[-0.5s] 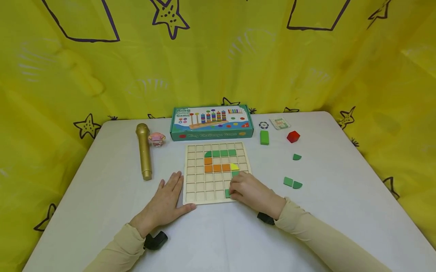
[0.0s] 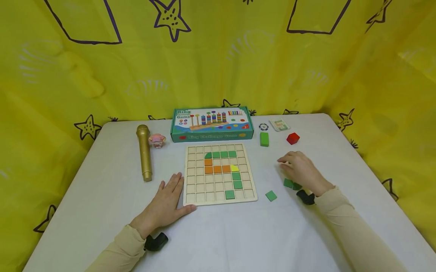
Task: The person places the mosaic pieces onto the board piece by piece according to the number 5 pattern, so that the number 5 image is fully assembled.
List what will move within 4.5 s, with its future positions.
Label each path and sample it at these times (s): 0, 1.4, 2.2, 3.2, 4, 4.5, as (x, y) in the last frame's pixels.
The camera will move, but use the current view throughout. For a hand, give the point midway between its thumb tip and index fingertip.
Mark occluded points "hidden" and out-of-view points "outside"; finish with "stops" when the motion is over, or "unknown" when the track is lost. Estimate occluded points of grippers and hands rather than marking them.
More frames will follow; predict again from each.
green square mosaic piece: (288, 184) (288, 184) (288, 184) (264, 181) (220, 196) (220, 195)
right hand: (281, 166) (245, 192) (246, 191) (267, 184) (223, 198) (237, 193)

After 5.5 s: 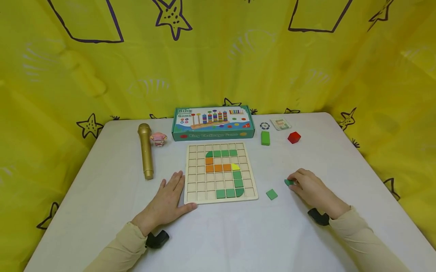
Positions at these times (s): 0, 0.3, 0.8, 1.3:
green quarter-circle mosaic piece: (289, 182) (249, 185) (210, 194) (211, 194)
right hand: (291, 185) (253, 189) (213, 198) (218, 196)

